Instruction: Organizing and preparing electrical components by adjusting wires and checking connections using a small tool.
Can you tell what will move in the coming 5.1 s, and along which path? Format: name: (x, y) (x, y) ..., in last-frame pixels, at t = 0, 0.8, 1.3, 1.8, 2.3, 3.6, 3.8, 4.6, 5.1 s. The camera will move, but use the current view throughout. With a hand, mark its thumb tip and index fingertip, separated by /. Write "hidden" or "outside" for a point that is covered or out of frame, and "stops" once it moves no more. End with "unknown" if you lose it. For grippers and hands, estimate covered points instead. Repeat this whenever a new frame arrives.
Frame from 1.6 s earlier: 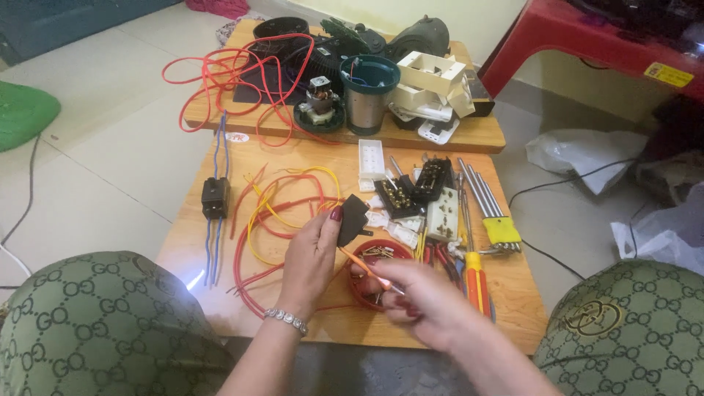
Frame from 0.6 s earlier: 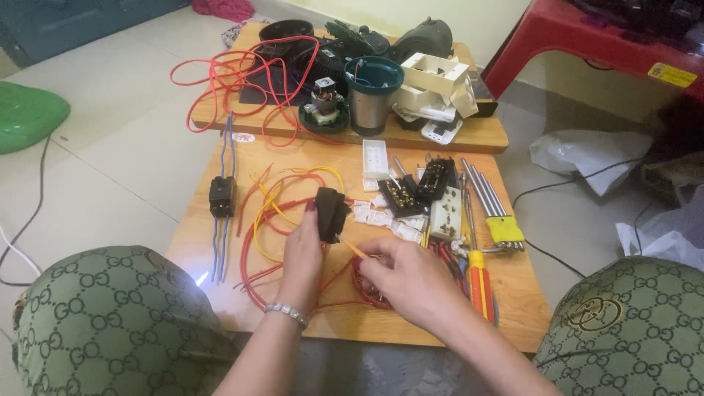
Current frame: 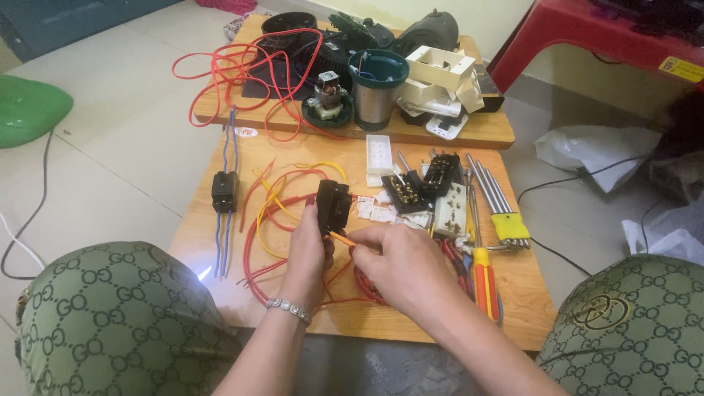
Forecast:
small orange screwdriver: (345, 240) (349, 246) (378, 256) (431, 242) (445, 248) (423, 205) (453, 204) (462, 205) (439, 237)
black circuit breaker without wires: (333, 207) (345, 209) (299, 201) (297, 194) (350, 218) (402, 199) (433, 201) (438, 198) (405, 183)
black circuit breaker with blue wires: (224, 191) (224, 191) (224, 191) (224, 191) (224, 191) (224, 191) (224, 191) (210, 190) (309, 202)
left hand: (315, 205)/(337, 226) (324, 203)/(317, 234) (286, 196)/(315, 193) (278, 191)/(308, 198) (343, 210)/(352, 222) (358, 199)/(355, 191) (265, 203)/(250, 189) (222, 197)/(200, 192) (294, 196)/(310, 207)
right hand: (363, 249)/(350, 241) (357, 250)/(349, 251) (353, 264)/(358, 272) (412, 267)/(415, 264) (427, 265)/(435, 272) (391, 225)/(407, 217) (421, 220)/(445, 213) (444, 213)/(470, 209) (427, 257)/(424, 235)

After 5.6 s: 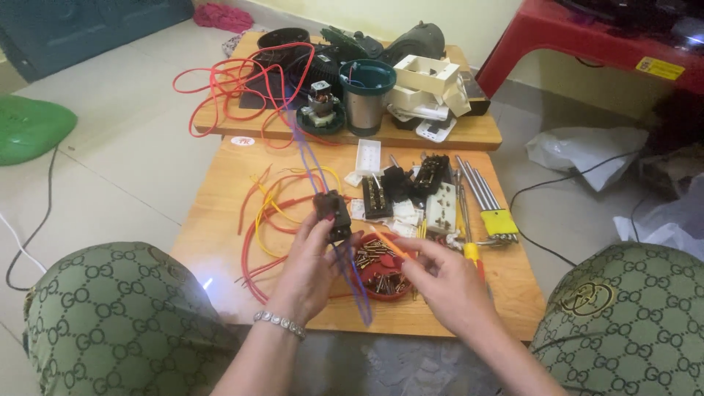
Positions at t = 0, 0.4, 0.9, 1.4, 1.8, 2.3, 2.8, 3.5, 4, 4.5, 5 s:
small orange screwdriver: (393, 246) (380, 251) (379, 251) (387, 255) (388, 252) (384, 256) (391, 254) (387, 254) (394, 252) (409, 254) (414, 254)
black circuit breaker with blue wires: (332, 216) (343, 220) (347, 221) (364, 223) (367, 220) (367, 220) (365, 222) (368, 223) stops
left hand: (332, 219)/(333, 207) (346, 222)/(349, 220) (353, 224)/(358, 217) (358, 217)/(368, 213) (363, 206)/(373, 223) (362, 208)/(372, 223) (362, 207)/(370, 225) (361, 208)/(371, 226) (365, 209)/(369, 223) (369, 207)/(370, 227) (366, 203)/(371, 229)
right hand: (401, 261)/(391, 246) (397, 262)/(386, 254) (399, 263)/(387, 256) (402, 261)/(403, 280) (402, 261)/(388, 262) (402, 263)/(387, 261) (403, 263)/(389, 250) (405, 259)/(394, 268) (412, 252)/(412, 284) (418, 260)/(404, 246) (415, 265)/(402, 254)

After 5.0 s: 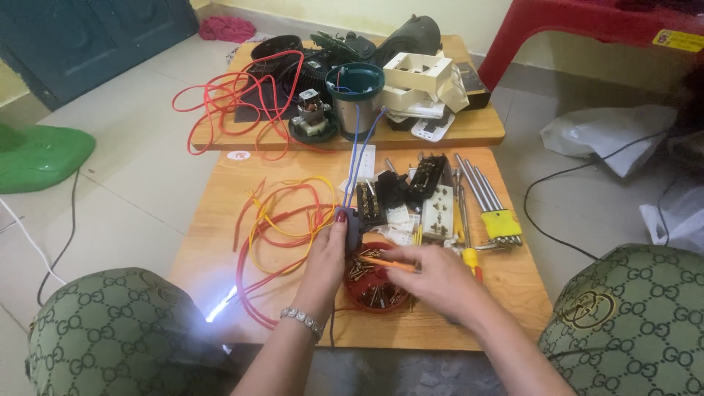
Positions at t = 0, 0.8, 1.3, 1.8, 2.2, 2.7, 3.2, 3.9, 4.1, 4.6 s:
small orange screwdriver: (391, 264) (378, 256) (393, 255) (385, 266) (428, 243) (372, 264) (376, 261) (372, 257) (373, 257) (369, 262)
black circuit breaker with blue wires: (349, 231) (343, 230) (333, 222) (317, 223) (330, 235) (318, 236) (329, 232) (337, 228) (339, 228) (343, 231)
left hand: (342, 213)/(353, 238) (334, 208)/(354, 230) (313, 208)/(346, 218) (295, 211)/(327, 213) (312, 222)/(338, 236) (297, 217)/(326, 231) (310, 211)/(335, 229) (327, 204)/(343, 230) (329, 206)/(343, 233) (335, 212)/(346, 238)
right hand: (390, 277)/(380, 265) (398, 269)/(383, 257) (377, 271)/(374, 264) (371, 290)/(368, 288) (408, 266)/(415, 263) (382, 275)/(369, 259) (388, 270)/(373, 256) (390, 267)/(376, 255) (392, 269)/(377, 257) (394, 267)/(383, 265)

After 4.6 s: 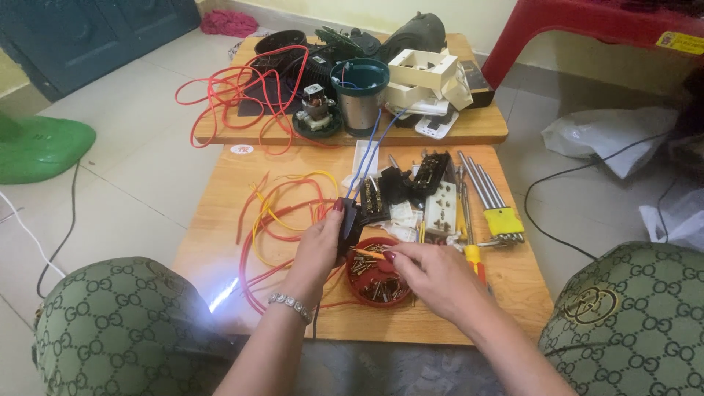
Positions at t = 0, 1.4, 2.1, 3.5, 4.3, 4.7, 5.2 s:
small orange screwdriver: (375, 255) (378, 256) (386, 254) (388, 264) (382, 264) (377, 257) (376, 255)
black circuit breaker with blue wires: (348, 225) (352, 227) (364, 223) (363, 232) (367, 234) (340, 226) (338, 227)
left hand: (341, 206)/(351, 232) (350, 204)/(359, 234) (355, 205)/(366, 235) (357, 220)/(359, 245) (361, 218)/(359, 248) (324, 210)/(348, 215) (321, 209)/(343, 225)
right hand: (400, 260)/(388, 258) (396, 263)/(389, 262) (402, 254)/(408, 282) (396, 272)/(393, 272) (397, 265)/(389, 267) (393, 265)/(381, 256) (394, 267)/(381, 251)

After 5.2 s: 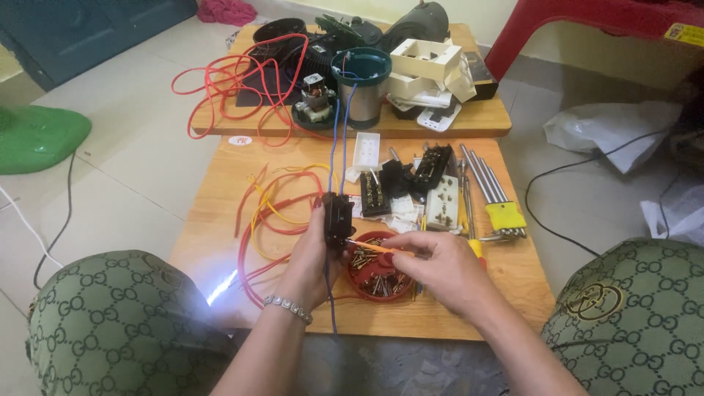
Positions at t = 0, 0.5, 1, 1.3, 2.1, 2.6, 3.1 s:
small orange screwdriver: (376, 249) (378, 247) (377, 256) (389, 255) stops
black circuit breaker with blue wires: (338, 220) (346, 219) (356, 223) (361, 220) stops
left hand: (320, 202)/(343, 218) (335, 191)/(352, 216) (350, 206)/(353, 238) (358, 202)/(357, 235) (361, 211)/(370, 236) (361, 209)/(366, 238) (361, 205)/(359, 238)
right hand: (395, 262)/(382, 245) (397, 260)/(385, 245) (394, 255)/(386, 272) (395, 265)/(392, 262) (395, 264)/(391, 269) stops

